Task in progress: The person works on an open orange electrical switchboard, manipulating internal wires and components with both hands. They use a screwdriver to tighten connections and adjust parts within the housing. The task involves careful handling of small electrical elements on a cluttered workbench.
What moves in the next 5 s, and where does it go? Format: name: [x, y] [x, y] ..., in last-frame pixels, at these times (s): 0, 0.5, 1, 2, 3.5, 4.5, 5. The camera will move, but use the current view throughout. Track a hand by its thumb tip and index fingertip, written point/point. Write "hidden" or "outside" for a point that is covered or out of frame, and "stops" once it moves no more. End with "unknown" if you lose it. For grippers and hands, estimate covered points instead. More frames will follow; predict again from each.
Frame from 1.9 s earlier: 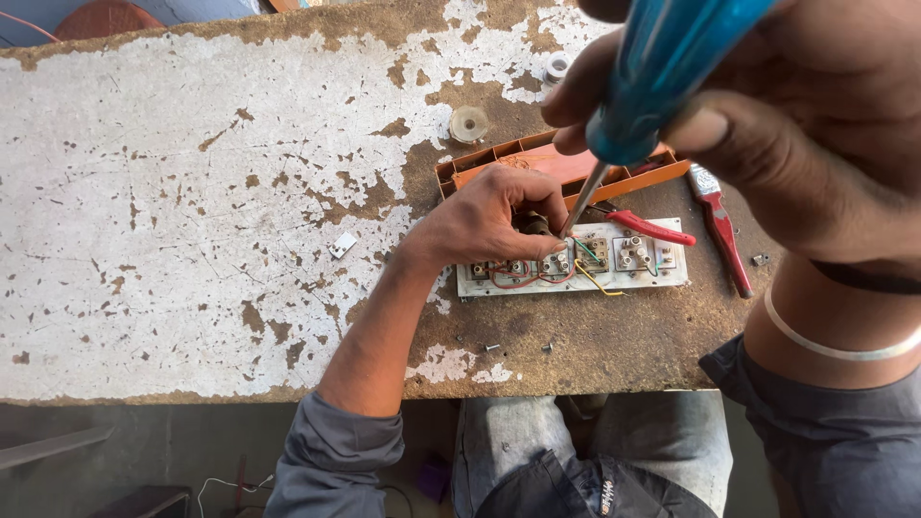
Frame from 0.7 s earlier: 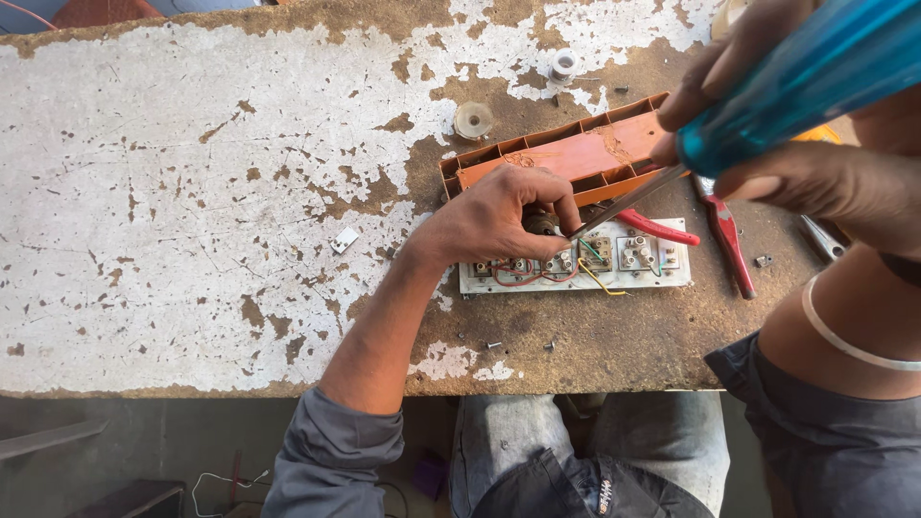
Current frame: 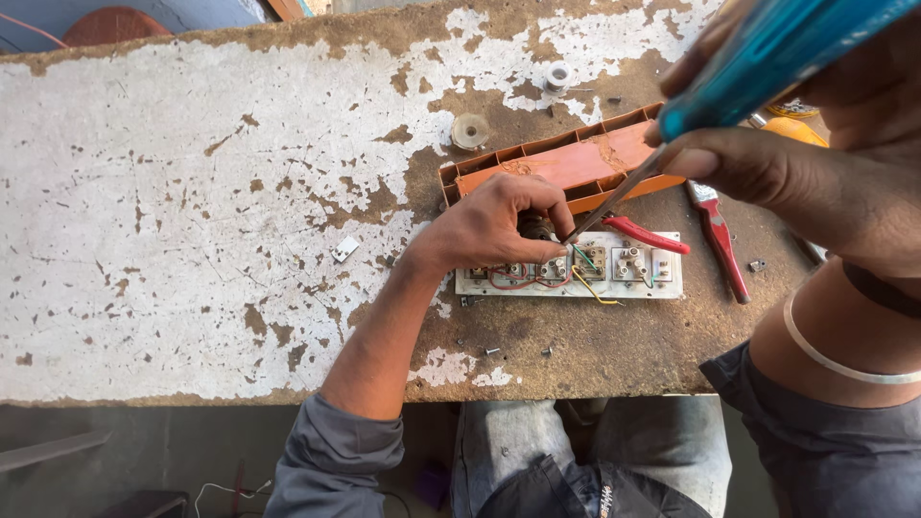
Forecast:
blue-handled screwdriver: [691, 115] [840, 117] [836, 109] [838, 92] [880, 69] outside [826, 42]
left hand: [560, 253]/[563, 240] [625, 259]/[635, 241] [620, 268]/[661, 227] [619, 275]/[659, 224] [694, 234]/[700, 196] [686, 217]/[688, 200] [683, 212]/[676, 206]
right hand: [677, 162]/[702, 104] [801, 155]/[806, 91] [817, 164]/[812, 91] [833, 151]/[818, 51] [778, 130]/[812, 82] [763, 184]/[754, 111] [679, 225]/[689, 185]

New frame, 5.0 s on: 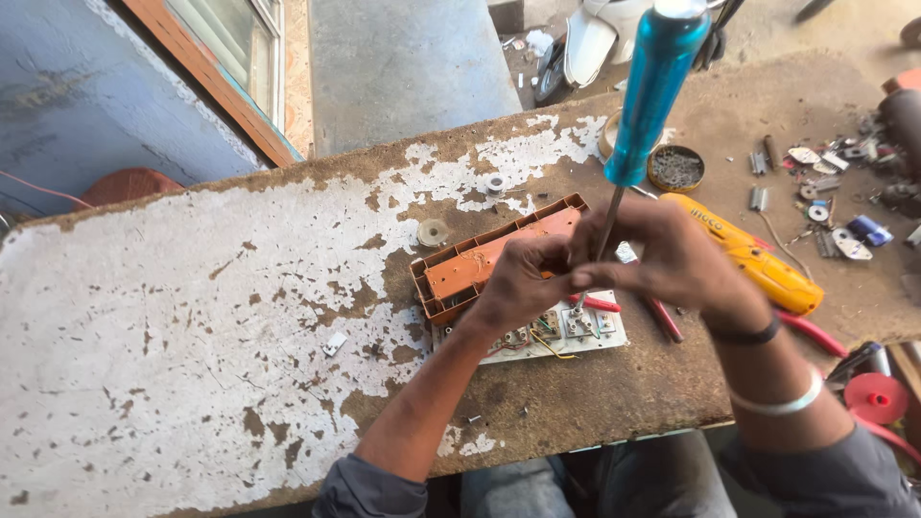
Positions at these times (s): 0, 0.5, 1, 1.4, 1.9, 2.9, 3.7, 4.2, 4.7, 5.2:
blue-handled screwdriver: [627, 164] [636, 191] [618, 197] [652, 190] [650, 195] [664, 184] [675, 184] [667, 191] [650, 183] [537, 203]
left hand: [593, 281]/[590, 277] [587, 292]/[598, 281] [598, 298]/[577, 290] [608, 304]/[594, 280] [599, 294]/[590, 280] [601, 295]/[617, 277] [603, 299]/[603, 281] [604, 300]/[607, 284] [594, 296]/[595, 287] [539, 298]/[548, 278]
right hand: [574, 285]/[576, 257] [590, 280]/[587, 265] [597, 289]/[609, 262] [599, 275]/[612, 265] [605, 275]/[603, 245] [614, 262]/[599, 218] [608, 261]/[621, 250] [602, 264]/[617, 246] [619, 269]/[610, 228] [587, 297]/[590, 268]

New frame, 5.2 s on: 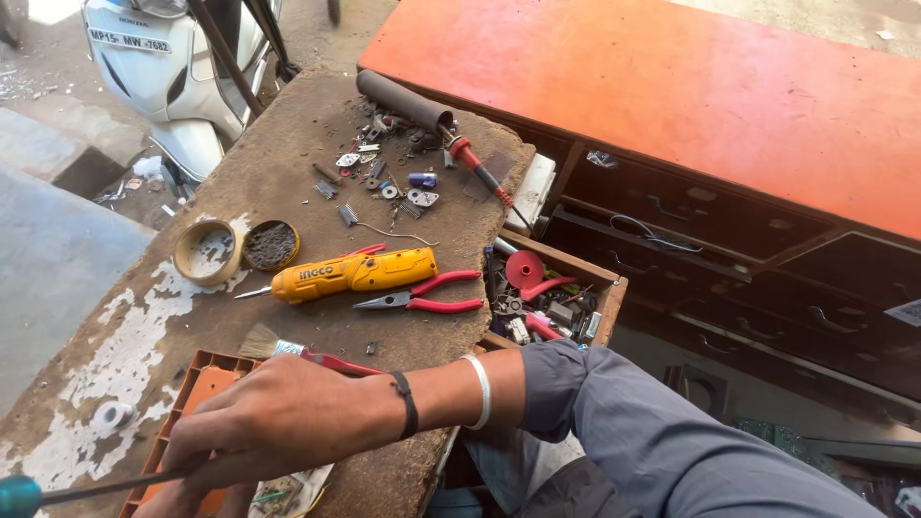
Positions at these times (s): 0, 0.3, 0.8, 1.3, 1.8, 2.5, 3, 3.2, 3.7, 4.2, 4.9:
blue-handled screwdriver: [17, 496] [37, 481] [105, 431] [159, 364] [156, 371] [155, 362] [179, 363] [180, 364] [170, 346] [176, 348] [196, 361]
left hand: [255, 450]/[245, 428] [257, 461]/[247, 437] [264, 445]/[255, 429] [267, 448]/[256, 429] [276, 450]/[262, 430] [276, 450]/[259, 441] [274, 447]/[261, 436] [270, 448]/[257, 432] [273, 446]/[261, 436] [283, 451]/[272, 442] [286, 448]/[273, 442]
right hand: [210, 480]/[180, 460] [196, 478]/[183, 453] [190, 467]/[169, 443] [215, 454]/[176, 446] [209, 463]/[175, 452] [202, 459]/[180, 456] [205, 458]/[182, 458] [208, 458]/[185, 455] [211, 450]/[195, 445] [223, 453]/[213, 438] [216, 459]/[210, 443]

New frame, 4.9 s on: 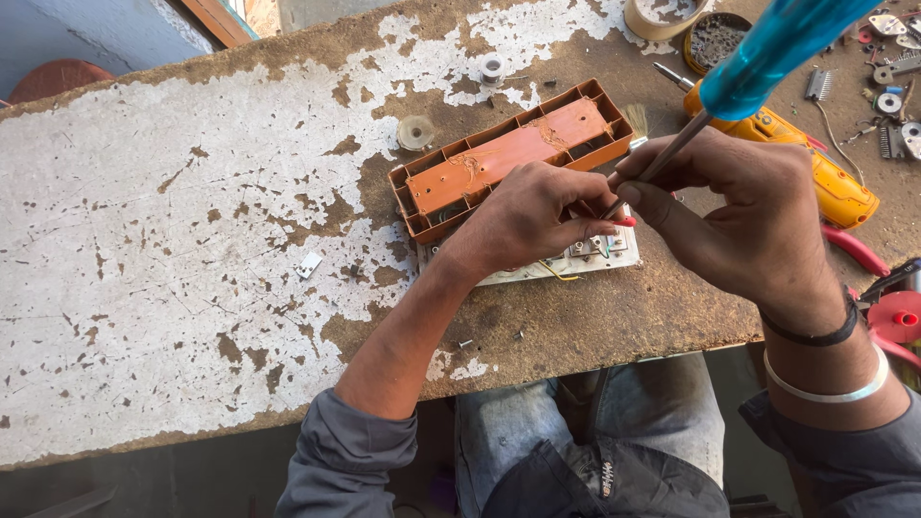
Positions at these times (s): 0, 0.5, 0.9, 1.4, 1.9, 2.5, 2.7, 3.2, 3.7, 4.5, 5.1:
blue-handled screwdriver: [734, 89] [737, 111] [820, 79] [791, 90] [781, 99] [776, 96] [772, 86] [788, 51] [756, 85] [727, 40] [731, 43]
left hand: [618, 235]/[608, 219] [617, 240]/[606, 221] [621, 224]/[620, 208] [623, 223]/[619, 207] [621, 225]/[618, 208] [624, 222]/[640, 205] [623, 217]/[629, 202] [638, 215]/[619, 187] [629, 219]/[614, 201] [620, 205]/[624, 172] [615, 207]/[617, 189]
right hand: [625, 193]/[638, 175] [631, 199]/[649, 193] [646, 168]/[672, 149] [636, 173]/[664, 163] [634, 180]/[663, 168] [631, 173]/[646, 159] [640, 179]/[641, 163] [632, 165]/[632, 143] [616, 186]/[622, 156] [633, 167]/[619, 91] [644, 173]/[634, 143]

